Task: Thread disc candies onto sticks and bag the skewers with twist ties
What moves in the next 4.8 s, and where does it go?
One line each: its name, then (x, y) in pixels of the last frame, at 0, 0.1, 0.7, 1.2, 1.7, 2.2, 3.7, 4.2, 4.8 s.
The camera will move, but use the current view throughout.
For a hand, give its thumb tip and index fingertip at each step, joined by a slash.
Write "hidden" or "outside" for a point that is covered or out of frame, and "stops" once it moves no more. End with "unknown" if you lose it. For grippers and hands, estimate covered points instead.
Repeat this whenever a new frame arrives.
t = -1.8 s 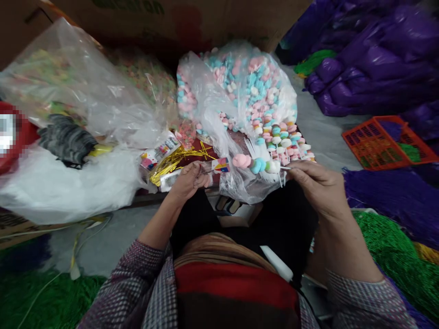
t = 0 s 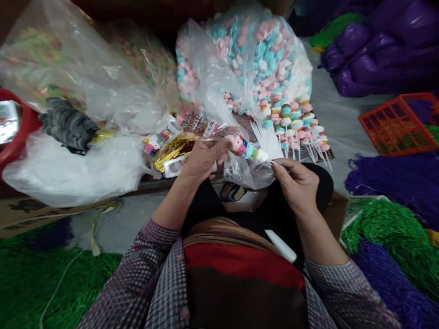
candy skewer with green disc: (250, 151) (250, 149) (241, 158) (233, 164) (233, 155) (226, 155) (217, 143) (220, 121) (233, 122)
clear printed candy wrapper: (219, 137) (217, 132) (217, 131) (209, 135) (210, 133) (202, 130) (211, 138) (219, 119) (232, 119)
left hand: (237, 133)/(230, 140) (238, 131)/(229, 142) (230, 142)/(234, 128) (225, 129)/(226, 140) (235, 126)/(232, 143) (208, 121)/(214, 126) (223, 124)/(228, 145) (247, 148)/(247, 152) (246, 157)/(233, 168)
right hand: (271, 166)/(270, 164) (269, 166)/(266, 168) (262, 172)/(257, 175) (255, 178)/(250, 188) (250, 171)/(251, 175) (244, 171)/(239, 173) (239, 169)/(234, 176) (239, 166)/(238, 178) (242, 165)/(238, 173)

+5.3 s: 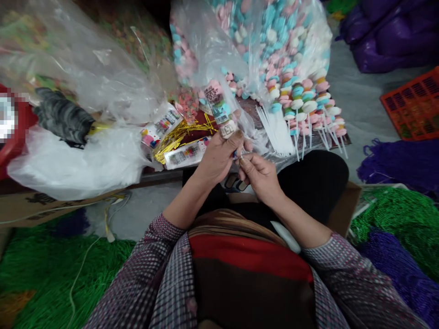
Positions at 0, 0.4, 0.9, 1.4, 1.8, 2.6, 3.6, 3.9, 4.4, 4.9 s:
candy skewer with green disc: (222, 111) (223, 128) (261, 136) (226, 125) (173, 115) (194, 113) (227, 119) (220, 110) (217, 107) (217, 123)
clear printed candy wrapper: (220, 109) (223, 126) (262, 136) (227, 124) (172, 113) (194, 111) (228, 117) (221, 108) (217, 105) (217, 120)
gold twist tie: hidden hidden hidden hidden hidden (208, 130) (217, 146) (215, 136) (215, 133) (218, 122)
left hand: (249, 121)/(244, 110) (245, 146)/(246, 160) (252, 154)/(250, 158) (218, 137)/(212, 151) (181, 126)/(186, 141) (198, 126)/(200, 139) (218, 133)/(209, 157) (212, 123)/(214, 145) (215, 126)/(216, 130) (190, 120)/(229, 150)
right hand: (239, 159)/(235, 167) (257, 149)/(252, 150) (239, 141)/(248, 135) (216, 131)/(219, 126) (225, 129)/(221, 131) (212, 132)/(213, 133) (212, 145)/(215, 143) (212, 130)/(219, 143) (216, 131)/(216, 137) (222, 124)/(217, 130)

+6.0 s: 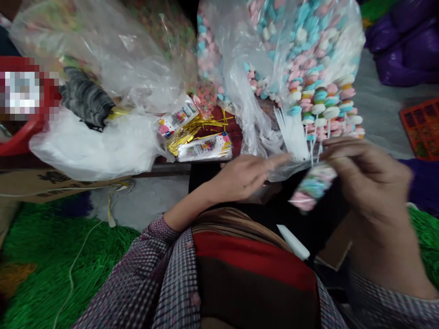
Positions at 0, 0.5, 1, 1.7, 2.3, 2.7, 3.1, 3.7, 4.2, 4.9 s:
candy skewer with green disc: (313, 186) (401, 240) hidden hidden hidden hidden hidden hidden hidden hidden
clear printed candy wrapper: (312, 188) (397, 239) hidden hidden hidden hidden hidden hidden hidden hidden
clear printed candy wrapper: hidden hidden (204, 117) (244, 143) (248, 150) (255, 148) (246, 136) (236, 141) (240, 145) (246, 143)
candy skewer with orange disc: hidden hidden hidden hidden hidden hidden (334, 116) (312, 120) (289, 143) (297, 142)
left hand: (264, 170)/(287, 156) (218, 138)/(207, 139) (203, 124)/(196, 125) (244, 143)/(235, 148) (252, 147)/(236, 153) (250, 147)/(244, 152) (236, 137)/(236, 139) (232, 135)/(231, 134) (238, 138)/(239, 139) (240, 139)/(238, 139)
right hand: (329, 157)/(327, 163) (427, 228)/outside (402, 170)/(396, 168) (248, 137)/(249, 139) (254, 137)/(255, 148) (268, 125)/(271, 154) (330, 124)/(328, 129) (324, 145)/(319, 146) (332, 151)/(325, 153) (332, 153)/(339, 151)

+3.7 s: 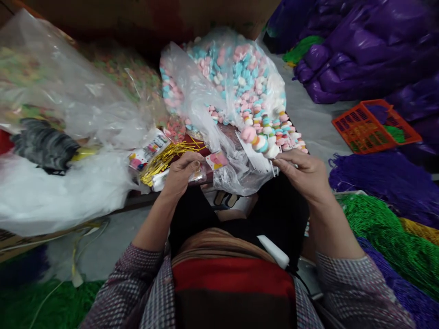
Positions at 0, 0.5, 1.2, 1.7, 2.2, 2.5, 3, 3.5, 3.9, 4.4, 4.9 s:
clear printed candy wrapper: (206, 166) (209, 170) (213, 167) (216, 172) (215, 173) (216, 172) (218, 174) (219, 173) (221, 175) (222, 174) (234, 173)
candy skewer with orange disc: (260, 143) (249, 162) (254, 161) (255, 167) (255, 169) (256, 169) (257, 174) (265, 173) (256, 176) (245, 178) (257, 178)
left hand: (200, 162)/(200, 161) (206, 165)/(208, 164) (206, 165)/(207, 165) (211, 168)/(211, 169) (210, 169)/(209, 169) (210, 168)/(210, 169) (214, 168)/(213, 170) (209, 169)/(211, 169) (214, 170)/(215, 172) (219, 173)/(218, 174) (225, 167)/(225, 165)
right hand: (272, 161)/(270, 162) (279, 166)/(276, 167) (280, 167)/(283, 165) (283, 167)/(287, 169) (289, 168)/(289, 170) (288, 170)/(289, 173) (290, 176)/(292, 182) (292, 176)/(290, 180) (282, 178)/(282, 184) (269, 186)/(270, 191) (282, 187)/(277, 191)

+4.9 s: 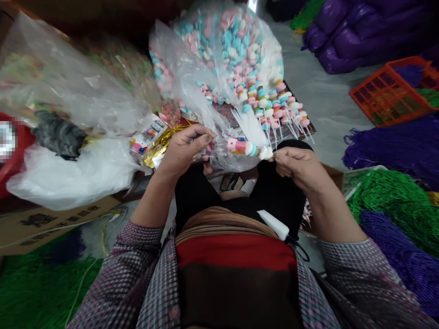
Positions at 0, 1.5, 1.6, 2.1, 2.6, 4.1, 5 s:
clear printed candy wrapper: (221, 143) (195, 81) (197, 83) (184, 95) (181, 98) (194, 126) (223, 104)
candy skewer with orange disc: (249, 149) (225, 127) (227, 128) (219, 135) (219, 135) (206, 133) (223, 105)
left hand: (210, 135)/(213, 137) (241, 91)/(238, 128) (249, 99)/(241, 130) (201, 70)/(215, 89) (191, 74)/(210, 68) (188, 84)/(198, 77) (245, 140)/(238, 139)
right hand: (272, 154)/(270, 161) (249, 159)/(241, 161) (250, 156)/(244, 162) (247, 162)/(237, 168) (247, 162)/(238, 169) (242, 156)/(238, 155) (242, 147)/(244, 158)

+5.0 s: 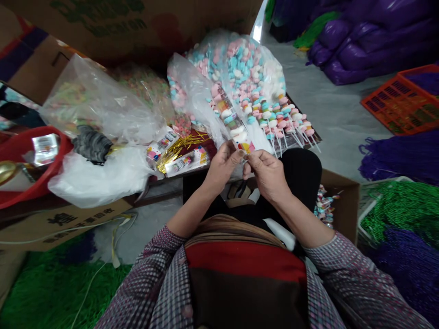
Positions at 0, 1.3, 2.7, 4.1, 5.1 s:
clear printed candy wrapper: (228, 117) (218, 127) (242, 147) (229, 135) (224, 123)
candy skewer with orange disc: (229, 118) (219, 130) (240, 149) (230, 137) (225, 125)
left hand: (248, 147)/(243, 147) (243, 142)/(249, 148) (245, 164)/(241, 171) (247, 148)/(246, 154) (237, 149)/(226, 164)
right hand: (245, 153)/(248, 164) (235, 162)/(235, 171) (248, 143)/(246, 138) (231, 170)/(233, 176) (233, 164)/(235, 172)

